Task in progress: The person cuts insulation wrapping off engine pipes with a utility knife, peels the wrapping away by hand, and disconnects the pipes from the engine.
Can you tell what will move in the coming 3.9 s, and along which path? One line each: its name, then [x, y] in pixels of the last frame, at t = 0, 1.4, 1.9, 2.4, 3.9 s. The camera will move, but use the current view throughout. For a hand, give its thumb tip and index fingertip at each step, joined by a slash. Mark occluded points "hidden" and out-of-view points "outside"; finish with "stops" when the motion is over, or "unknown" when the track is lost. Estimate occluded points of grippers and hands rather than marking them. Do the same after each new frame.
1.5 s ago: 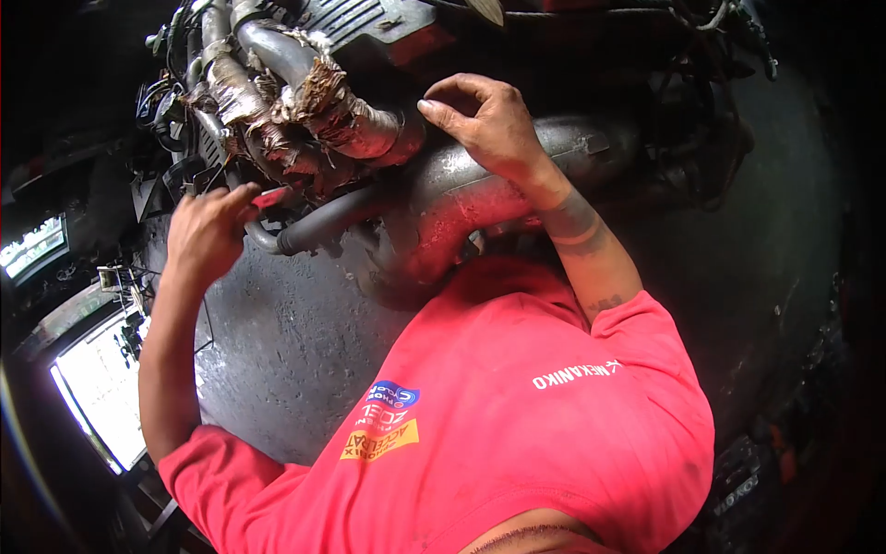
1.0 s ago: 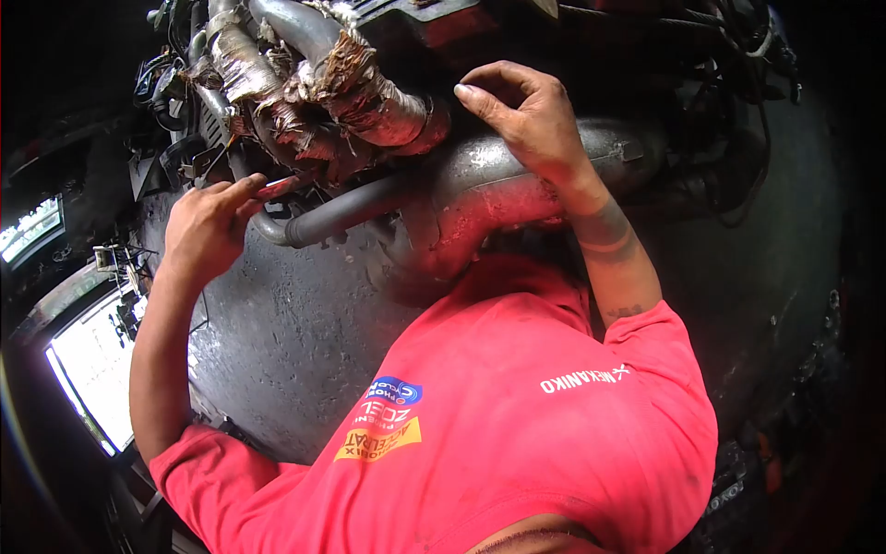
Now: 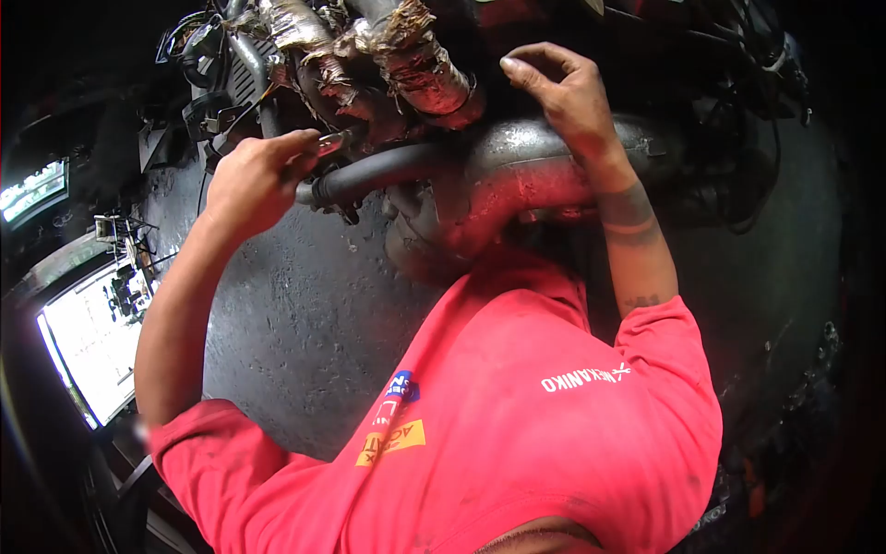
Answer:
utility knife: [324, 144] [320, 146] hidden hidden [282, 128]
right hand: [510, 57]/[509, 55] [472, 110]/[473, 64] unknown

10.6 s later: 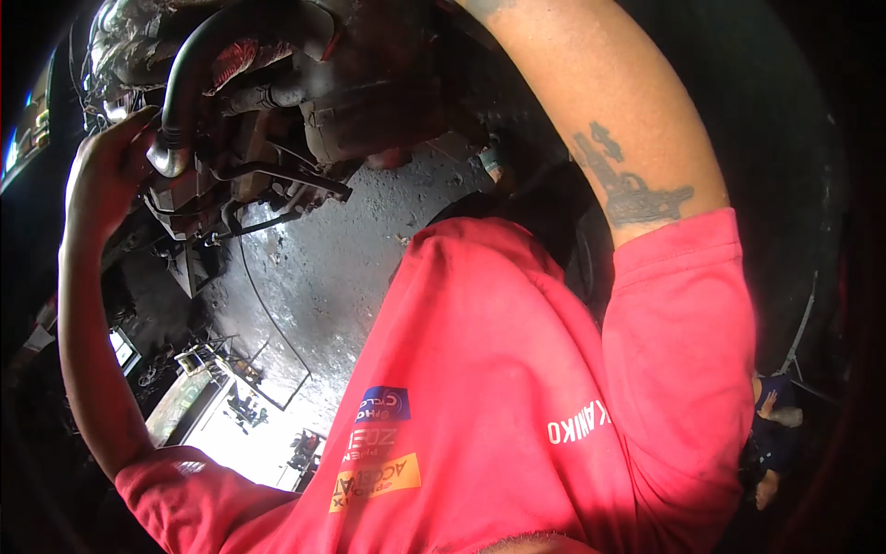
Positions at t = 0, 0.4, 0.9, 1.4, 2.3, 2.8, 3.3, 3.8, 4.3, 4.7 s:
utility knife: hidden hidden hidden hidden hidden hidden hidden [94, 203] [85, 133] [90, 64]

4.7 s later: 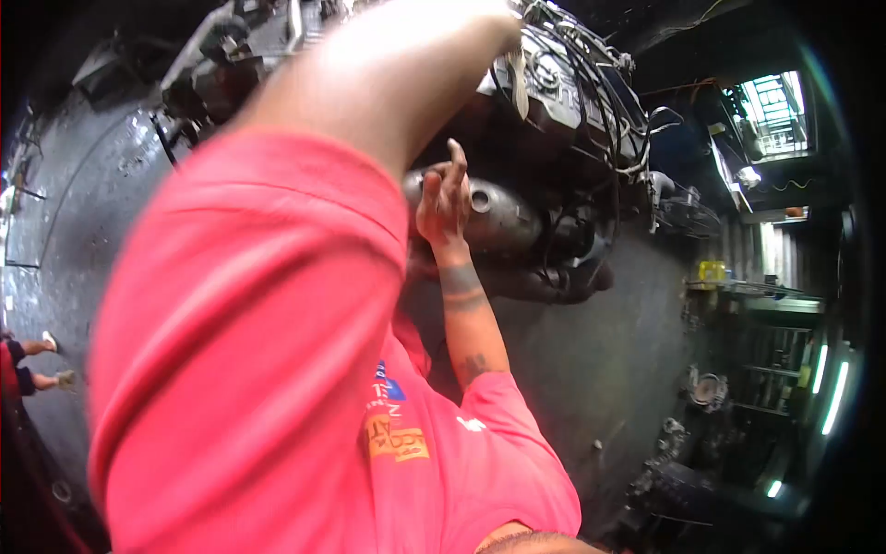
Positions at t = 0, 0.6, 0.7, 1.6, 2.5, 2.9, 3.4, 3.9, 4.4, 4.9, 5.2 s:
utility knife: [387, 26] [469, 47] stops
frayed insulation wrapping: [358, 44] [358, 44] [358, 44] [350, 32] [350, 25] [350, 25] [351, 20] [335, 21] [334, 21] [305, 26] [308, 13]
left hand: [473, 46]/[466, 39] outside [312, 12]/outside [351, 22]/[342, 35] [325, 12]/outside [343, 10]/outside [346, 1]/[360, 2] [324, 9]/[341, 7] [321, 15]/[338, 6] [283, 33]/[297, 29] [296, 16]/[293, 14]
right hand: [427, 166]/[455, 135] [417, 125]/[429, 122] [388, 97]/[407, 95] [360, 36]/[384, 31] [391, 29]/[401, 9] [327, 89]/[358, 65] [335, 75]/[349, 63] [341, 74]/[361, 67] [334, 73]/[358, 58] [338, 83]/[354, 76] [338, 89]/[352, 83]

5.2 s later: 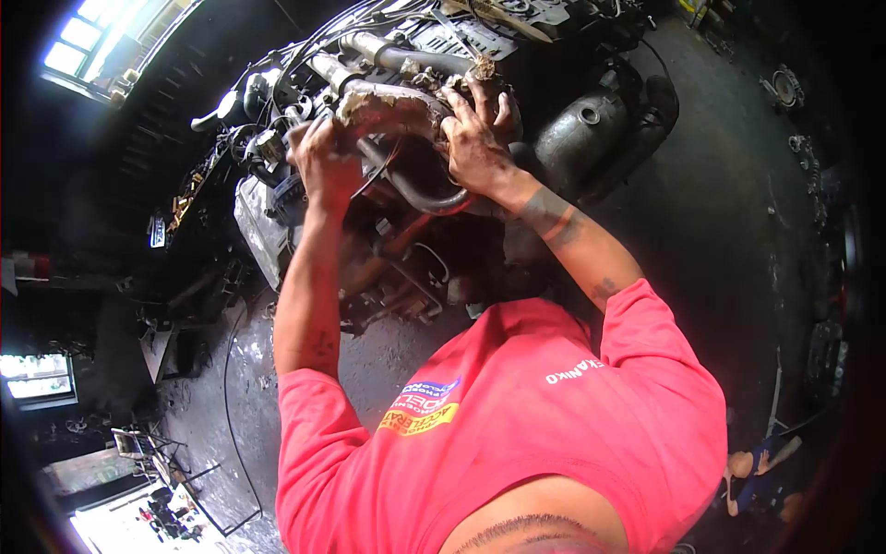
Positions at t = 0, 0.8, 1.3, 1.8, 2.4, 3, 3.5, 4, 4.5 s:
frayed insulation wrapping: [377, 108] [370, 117] [365, 101] [374, 115] [422, 79] [411, 83] [440, 88] [472, 70] [277, 208]
left hand: [354, 124]/[349, 126] [346, 131]/[350, 126] [382, 90]/[380, 88] [368, 114]/[370, 112] [452, 95]/[438, 99] [441, 114]/[392, 118] [445, 106]/[415, 117] [442, 2]/[438, 29] [234, 201]/[234, 203]
right hand: [444, 140]/[446, 127] [435, 138]/[442, 132] [438, 142]/[445, 143] [445, 142]/[451, 141] [466, 144]/[468, 135] [457, 142]/[448, 125] [464, 143]/[473, 138] [495, 59]/[497, 47] [463, 141]/[467, 115]

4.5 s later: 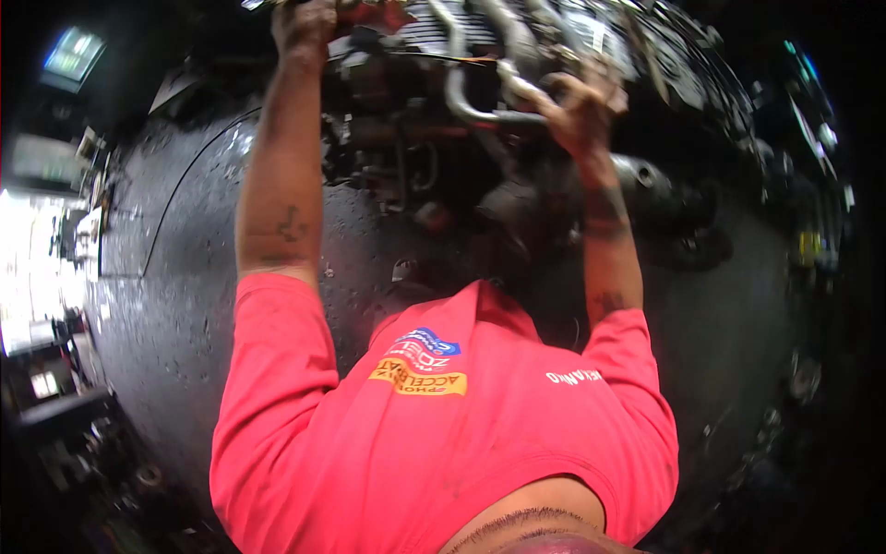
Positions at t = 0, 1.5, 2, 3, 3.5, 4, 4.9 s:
left hand: outside [504, 161]/[503, 141] [539, 128]/[521, 88] [533, 125]/[516, 81] [533, 122]/[518, 81] [526, 99]/[528, 94] [523, 117]/[522, 109]
right hand: [536, 87]/[556, 75] [590, 134]/[604, 126] [570, 116]/[582, 110] [556, 94]/[555, 97] [558, 87]/[556, 108] [550, 103]/[544, 100] [554, 107]/[543, 107]

